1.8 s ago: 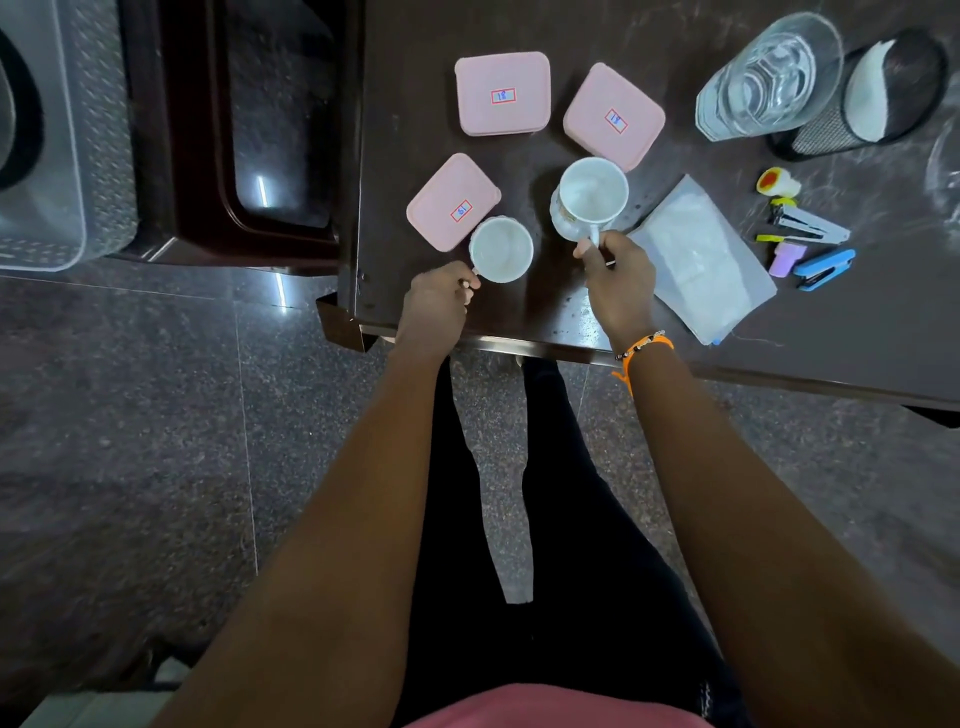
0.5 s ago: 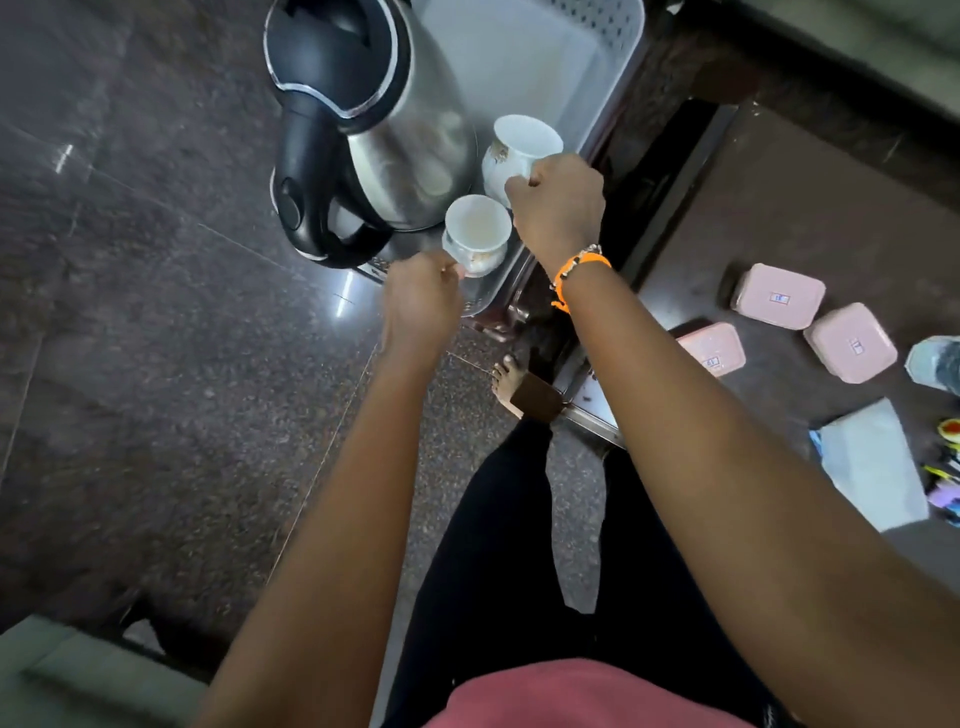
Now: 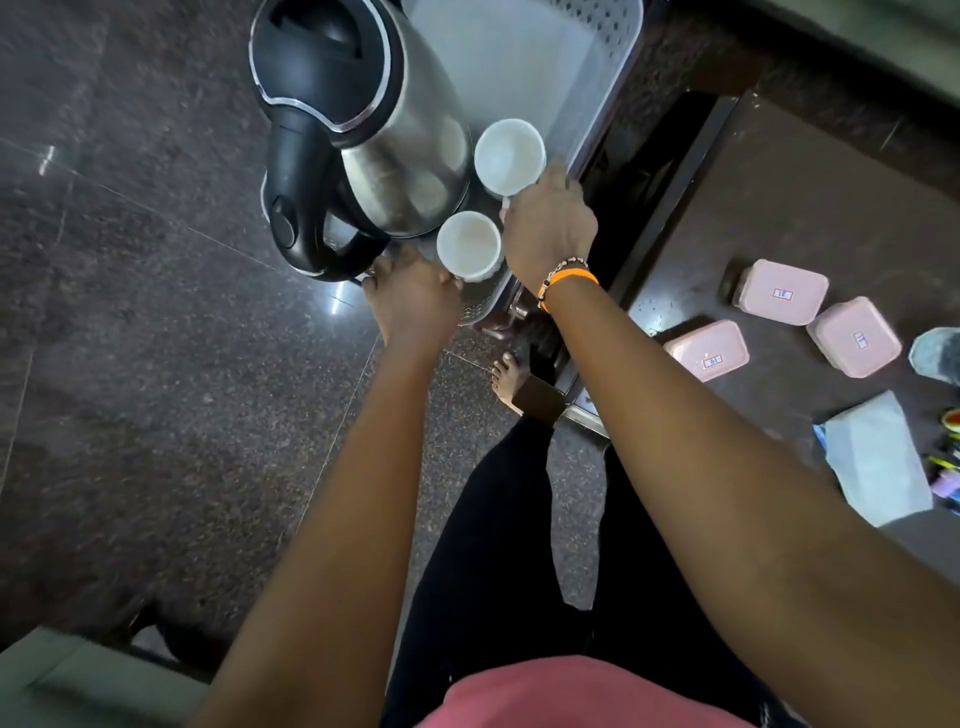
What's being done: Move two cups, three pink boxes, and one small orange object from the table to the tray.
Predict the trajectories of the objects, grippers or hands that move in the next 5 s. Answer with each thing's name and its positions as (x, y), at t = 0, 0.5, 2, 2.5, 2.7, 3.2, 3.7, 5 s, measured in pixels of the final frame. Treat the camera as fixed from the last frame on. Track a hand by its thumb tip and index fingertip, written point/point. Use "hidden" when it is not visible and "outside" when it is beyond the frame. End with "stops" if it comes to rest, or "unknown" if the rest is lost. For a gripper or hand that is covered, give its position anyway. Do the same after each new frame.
small white cup: (470, 246) (491, 251) stops
pink lidded box: (708, 351) (708, 351) (650, 261) (569, 60) (558, 66) hidden hidden hidden
pink lidded box: (782, 291) (782, 291) (720, 252) (635, 107) (624, 85) (575, 54) (564, 68) hidden
left hand: (447, 279)/(432, 282) (577, 293)/(571, 311) (604, 297)/(636, 279) (526, 93)/(543, 101) (526, 92)/(524, 97) (528, 7)/(549, 59) (527, 61)/(525, 24) (866, 371)/(836, 362)
right hand: (517, 202)/(528, 197) (611, 259)/(591, 254) (755, 276)/(765, 265) (658, 149)/(669, 142) (644, 127)/(656, 124) (590, 108)/(603, 98) (611, 129)/(592, 111) (952, 445)/(942, 432)

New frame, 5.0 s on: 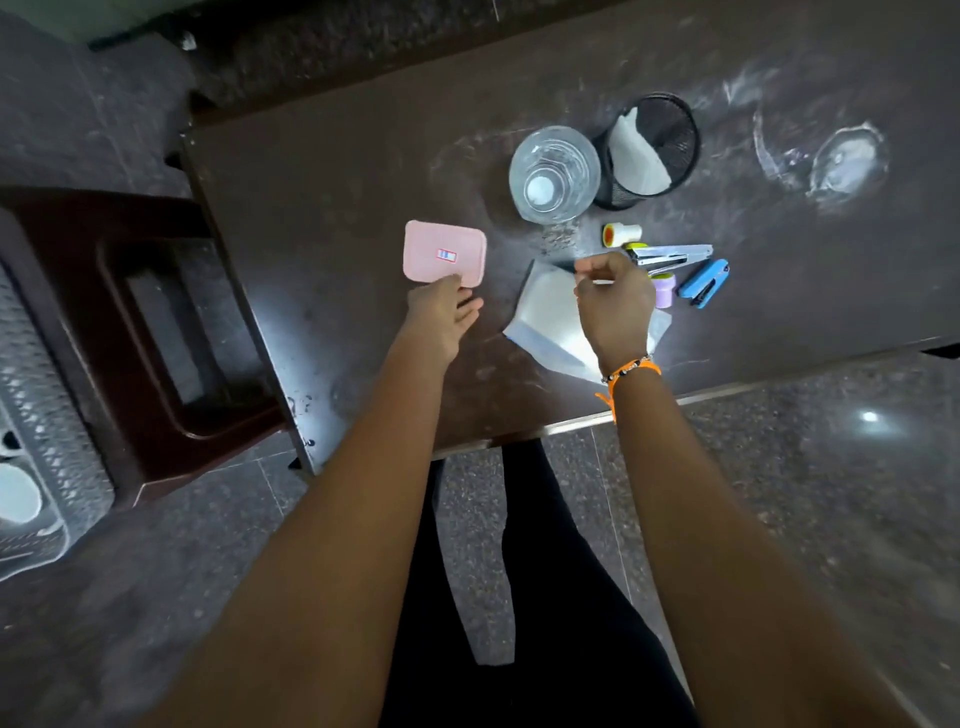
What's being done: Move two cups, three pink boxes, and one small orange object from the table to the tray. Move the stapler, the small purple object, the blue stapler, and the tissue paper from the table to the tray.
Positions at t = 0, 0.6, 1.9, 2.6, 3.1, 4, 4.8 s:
pink lidded box: (444, 254) (461, 251) outside outside outside stops
small orange and white object: (619, 234) (602, 239) outside outside outside stops
left hand: (462, 279)/(460, 279) (462, 287)/(456, 276) outside outside outside (505, 344)/(524, 341) (653, 275)/(658, 254)
right hand: (587, 281)/(576, 272) (630, 253)/(600, 225) outside outside outside (618, 336)/(599, 322) (687, 296)/(679, 270)

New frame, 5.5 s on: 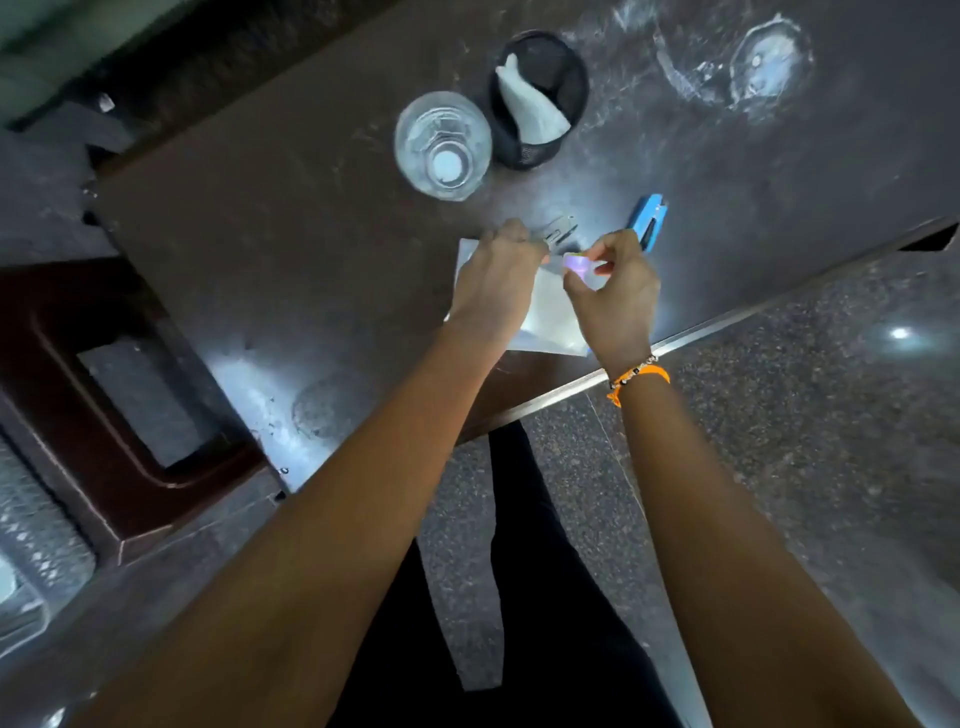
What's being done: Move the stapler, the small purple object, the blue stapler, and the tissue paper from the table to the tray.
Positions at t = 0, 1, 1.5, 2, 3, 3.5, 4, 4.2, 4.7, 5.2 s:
grey and yellow stapler: (555, 234) outside outside outside outside stops
small purple object: (579, 266) outside outside outside outside stops
blue stapler: (646, 221) (646, 221) (646, 221) (646, 221) (646, 221) (646, 221) (629, 214) (568, 229) (147, 358) outside
left hand: (522, 254)/(537, 243) outside unknown
right hand: (573, 268)/(589, 262) outside outside outside (121, 388)/(96, 384) (521, 295)/(503, 284) (610, 242)/(609, 224) (561, 253)/(546, 243) (124, 361)/(106, 357) outside

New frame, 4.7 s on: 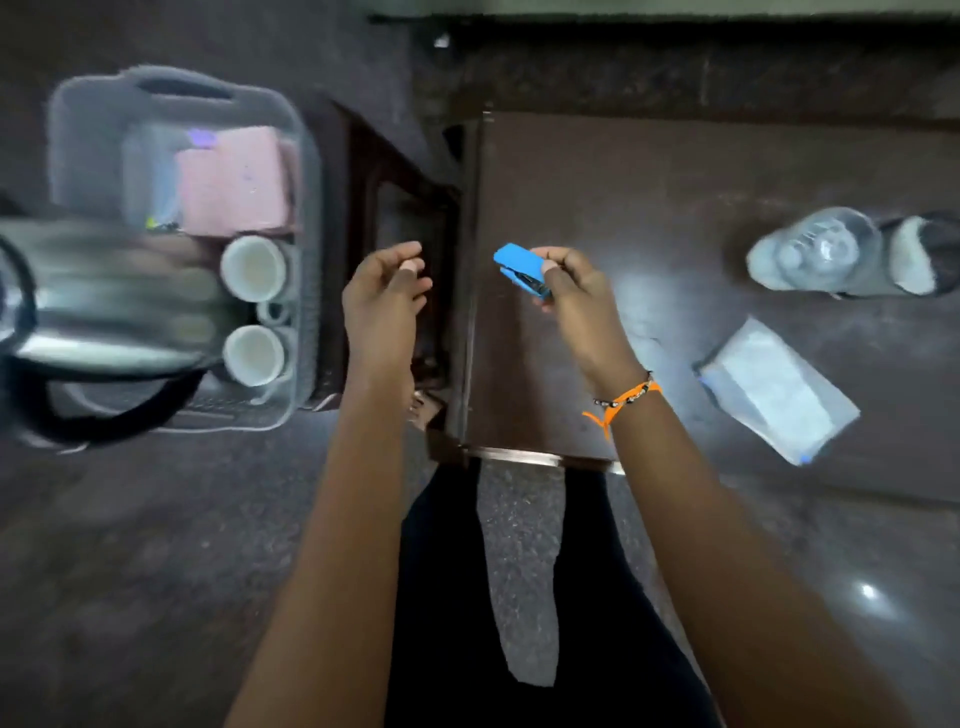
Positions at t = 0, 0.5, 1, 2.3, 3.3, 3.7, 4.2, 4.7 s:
blue stapler: (522, 269) (172, 140) (120, 163) hidden (134, 160) (134, 160) hidden hidden
white tissue paper packet: (778, 390) (778, 390) (778, 390) (763, 383) (470, 299) (196, 161) (83, 168) (92, 170)
left hand: (413, 269)/(425, 247) (183, 233)/(176, 203) (209, 250)/(196, 220) (712, 406)/(735, 407) (433, 313)/(432, 290) (227, 275)/(258, 257) (220, 276)/(205, 261) (295, 278)/(314, 259)
right hand: (548, 267)/(527, 254) (186, 164)/(178, 138) (133, 132)/(99, 144) (781, 388)/(813, 341) (529, 330)/(547, 307) (324, 198)/(349, 174) (215, 137)/(214, 128) (362, 234)/(354, 218)

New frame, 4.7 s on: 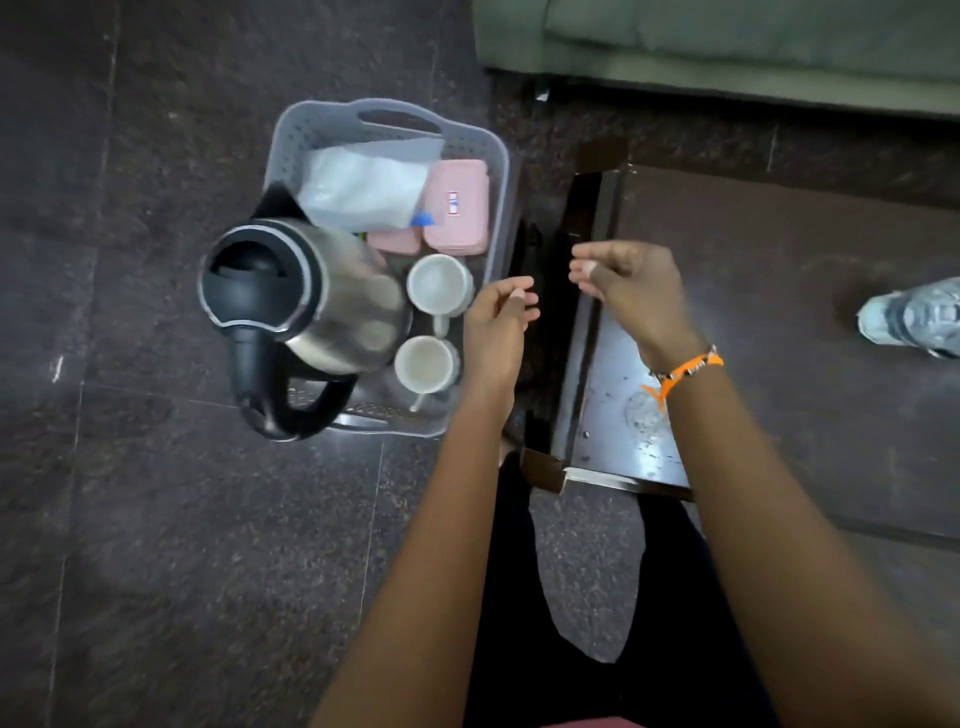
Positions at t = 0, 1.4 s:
left hand: (517, 298)/(534, 282) outside/(944, 317)
right hand: (586, 265)/(573, 250) outside

